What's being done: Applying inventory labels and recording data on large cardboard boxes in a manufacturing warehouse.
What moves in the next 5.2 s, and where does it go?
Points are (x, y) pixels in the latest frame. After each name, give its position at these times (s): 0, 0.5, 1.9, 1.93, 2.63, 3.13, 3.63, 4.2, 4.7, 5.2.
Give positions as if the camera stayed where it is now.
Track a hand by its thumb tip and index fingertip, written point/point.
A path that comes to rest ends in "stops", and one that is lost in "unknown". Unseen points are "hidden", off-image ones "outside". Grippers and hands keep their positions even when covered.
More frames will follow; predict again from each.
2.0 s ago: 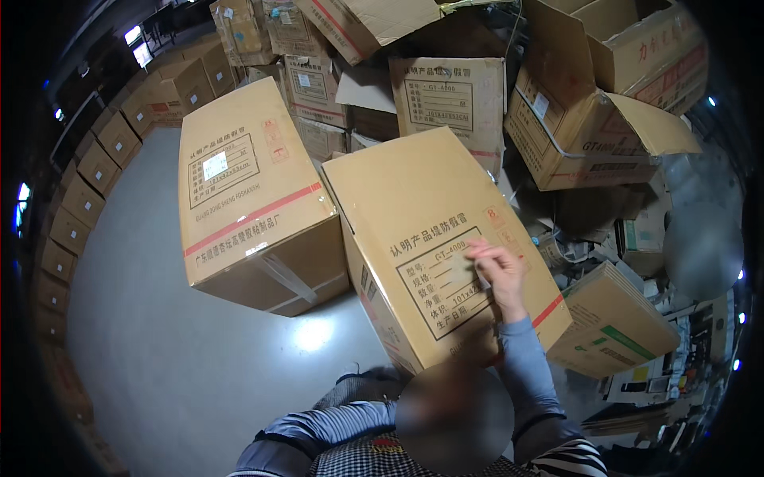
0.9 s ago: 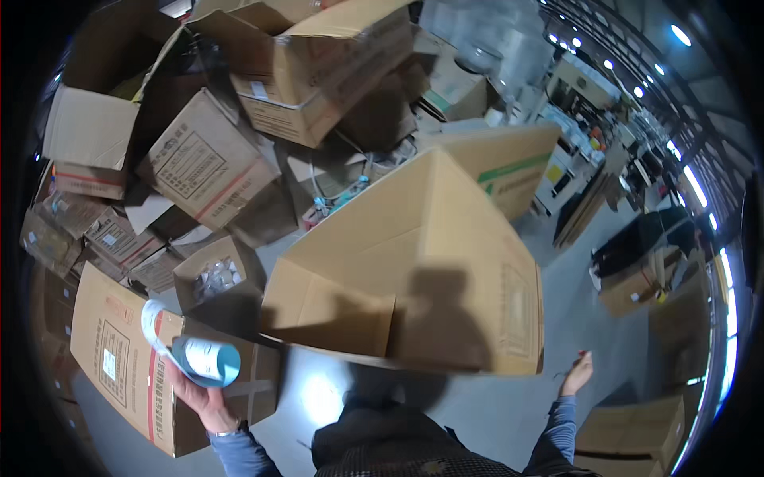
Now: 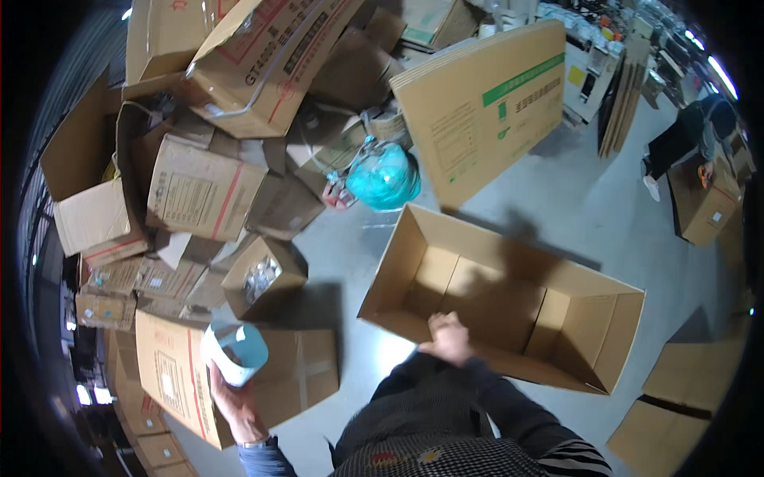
large open cardboard box with red stripe: (501, 298) (515, 264) (604, 324) stops
strip of labels on blue backing: (234, 351) (237, 338) (533, 426) (533, 425) (535, 438) (541, 437) stops
left hand: (214, 374)/(213, 353) (216, 350)/(225, 332) (523, 432)/(526, 431) (524, 432)/(527, 432) (525, 437)/(522, 435) stops
right hand: (423, 347)/(434, 322) (539, 317)/(548, 312) (633, 327)/(643, 329) (633, 328)/(643, 330) (637, 331)/(646, 329) (635, 316)/(638, 306) (637, 316)/(641, 304) (633, 316)/(638, 307) (647, 311)/(654, 305) (632, 318)/(638, 304)

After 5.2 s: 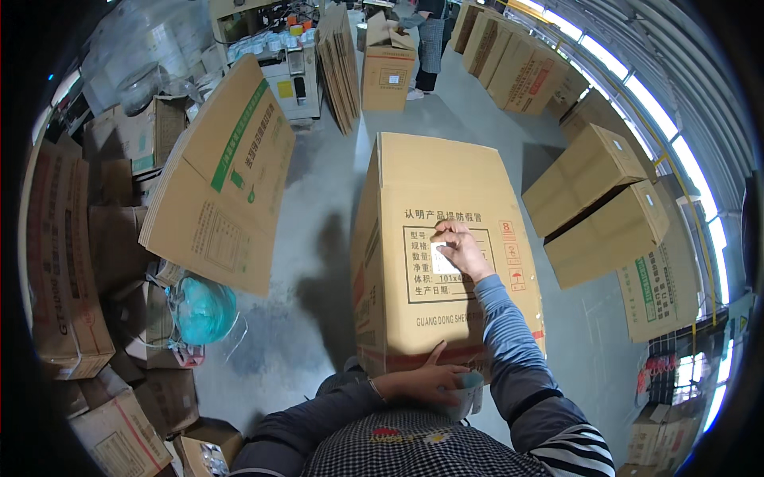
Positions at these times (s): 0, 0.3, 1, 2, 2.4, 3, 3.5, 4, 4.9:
strip of labels on blue backing: (466, 389) (467, 389) (446, 300) (346, 281) (342, 339) (342, 339) (342, 339) (342, 339) (248, 399)
old white label: (443, 258) (445, 262) (523, 293) (475, 266) (393, 307) (315, 388) hidden hidden hidden
small thin metal blade: hidden hidden hidden hidden (433, 304) hidden hidden hidden (236, 358)
left hand: (458, 403)/(459, 400) (457, 402)/(459, 399) (426, 318)/(430, 307) (373, 288)/(379, 282) (399, 301)/(391, 274) (312, 374)/(314, 370) (281, 425)/(287, 418) (283, 466)/(282, 464) (230, 399)/(221, 384)
right hand: (442, 251)/(436, 240) (443, 254)/(443, 249) (533, 282)/(540, 279) (487, 246)/(481, 246) (407, 315)/(405, 288) (335, 422)/(340, 419) (297, 402)/(302, 407) (345, 346)/(350, 339) (252, 395)/(240, 363)

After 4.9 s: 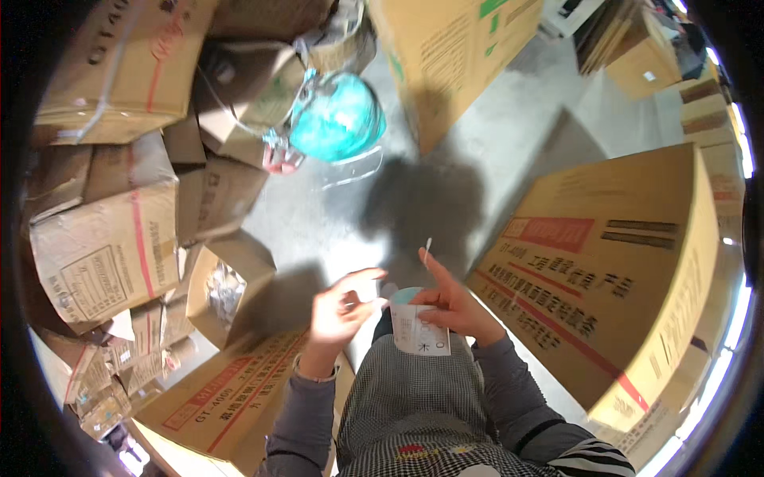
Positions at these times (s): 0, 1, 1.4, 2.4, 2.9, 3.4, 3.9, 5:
large open cardboard box with red stripe: (603, 280) (603, 280) (603, 280) (603, 280) (603, 280) (603, 280) (603, 280) (627, 265)
strip of labels on blue backing: (418, 324) (647, 408) (660, 412) (613, 401) (607, 395) (606, 394) (605, 394) (598, 390)
white inventory label: hidden (652, 385) (660, 393) (687, 286) (679, 290) (682, 283) (677, 290) (672, 282)
small thin metal blade: (429, 244) (686, 387) hidden hidden hidden hidden hidden hidden
left hand: (375, 304)/(374, 273) (647, 392)/(641, 388) (649, 402)/(647, 396) (599, 408)/(594, 402) (594, 402)/(587, 398) (590, 401)/(587, 396) (590, 401)/(586, 396) (581, 401)/(574, 395)
right hand: (422, 318)/(426, 254) (671, 400)/(686, 395) (658, 401)/(672, 396) (692, 289)/(689, 285) (671, 299)/(676, 298) (680, 291)/(685, 288) (669, 301)/(673, 299) (676, 277)/(692, 271)

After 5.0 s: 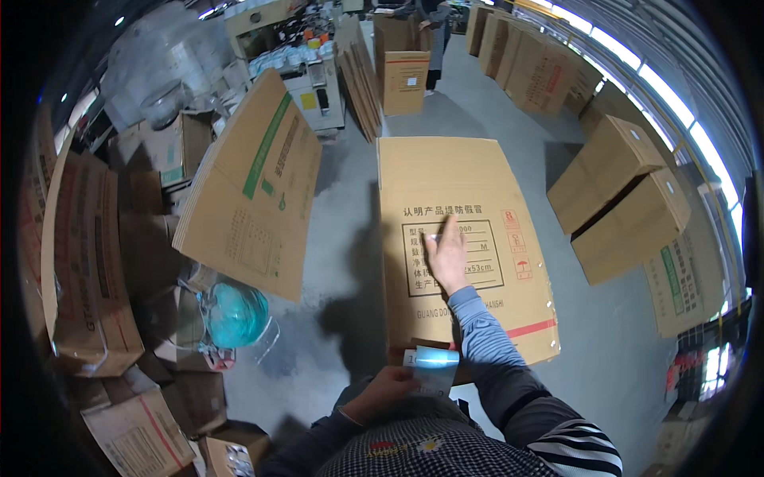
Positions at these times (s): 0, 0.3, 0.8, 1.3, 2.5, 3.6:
large open cardboard box with red stripe: (460, 250) (471, 252) (510, 384) (509, 465) (609, 466) (661, 442)
strip of labels on blue backing: (432, 366) (434, 400) (333, 371) (441, 395) (586, 458) (637, 444)
white inventory label: (434, 244) (454, 256) outside hidden hidden hidden
white inventory label: hidden hidden hidden hidden (595, 464) (660, 449)
left hand: (420, 383)/(423, 382) (411, 402)/(413, 409) (283, 331)/(293, 338) (407, 376)/(418, 360) (593, 442)/(590, 447) (633, 449)/(633, 450)
right hand: (433, 239)/(451, 215) (453, 286)/(484, 264) outside outside outside (635, 454)/(642, 451)

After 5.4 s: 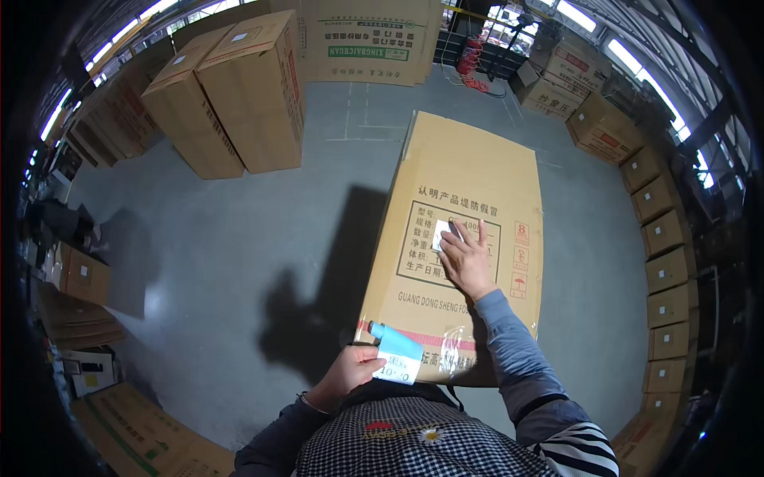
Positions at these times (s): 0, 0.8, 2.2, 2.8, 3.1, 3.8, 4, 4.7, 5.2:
large open cardboard box with red stripe: (460, 244) (462, 251) (283, 82) hidden hidden hidden hidden hidden hidden
strip of labels on blue backing: (395, 354) (363, 327) (268, 200) (423, 408) (515, 440) outside outside outside outside
white inventory label: (444, 236) (470, 250) (303, 16) hidden hidden hidden hidden hidden hidden
small thin metal blade: hidden hidden hidden hidden (400, 464) hidden hidden hidden outside
left hand: (384, 362)/(391, 364) (346, 336)/(351, 332) (272, 208)/(274, 205) (436, 403)/(429, 404) (513, 431)/(509, 431) outside outside outside outside
right hand: (442, 255)/(444, 245) (542, 278)/(545, 267) (355, 162)/(359, 166) (314, 343)/(314, 335) (400, 472)/(395, 465) outside outside stops

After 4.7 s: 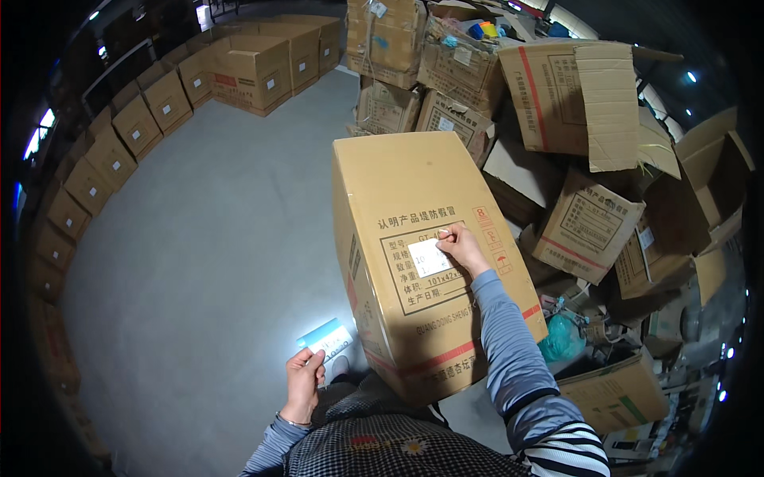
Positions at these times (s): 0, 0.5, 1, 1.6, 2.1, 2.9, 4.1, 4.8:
strip of labels on blue backing: (325, 341) (317, 339) (339, 276) (323, 270) (262, 258) (367, 318) (367, 338) (350, 363)
old white label: (429, 256) (426, 258) (353, 327) (339, 328) (293, 328) hidden hidden hidden
white inventory label: hidden hidden hidden hidden hidden (367, 318) (375, 334) (432, 249)
left hand: (320, 353)/(323, 355) (308, 353)/(316, 360) (330, 304)/(345, 291) (322, 289)/(333, 299) (270, 279)/(279, 285) (361, 340)/(362, 328) (369, 342)/(373, 333) (338, 362)/(341, 355)
right hand: (440, 246)/(443, 241) (436, 249)/(441, 241) (390, 325)/(389, 314) (363, 361)/(347, 341) (404, 354)/(407, 332) (389, 312)/(395, 299) (377, 340)/(375, 324) (438, 262)/(433, 252)

